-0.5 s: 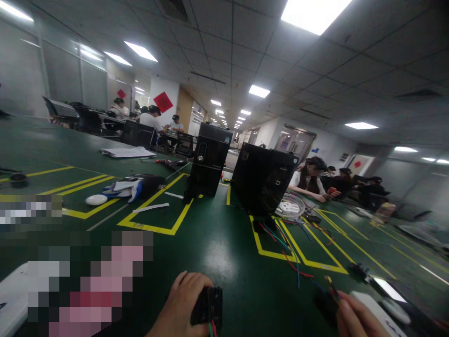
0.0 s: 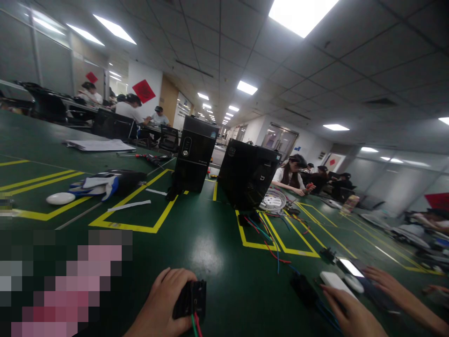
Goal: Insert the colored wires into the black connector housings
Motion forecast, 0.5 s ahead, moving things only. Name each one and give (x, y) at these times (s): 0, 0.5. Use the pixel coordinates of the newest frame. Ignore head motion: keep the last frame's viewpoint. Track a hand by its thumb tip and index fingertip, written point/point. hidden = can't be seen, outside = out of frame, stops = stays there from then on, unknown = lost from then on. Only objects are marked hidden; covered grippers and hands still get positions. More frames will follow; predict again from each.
right hand: (327, 295)/(320, 289) (317, 285)/(308, 278)

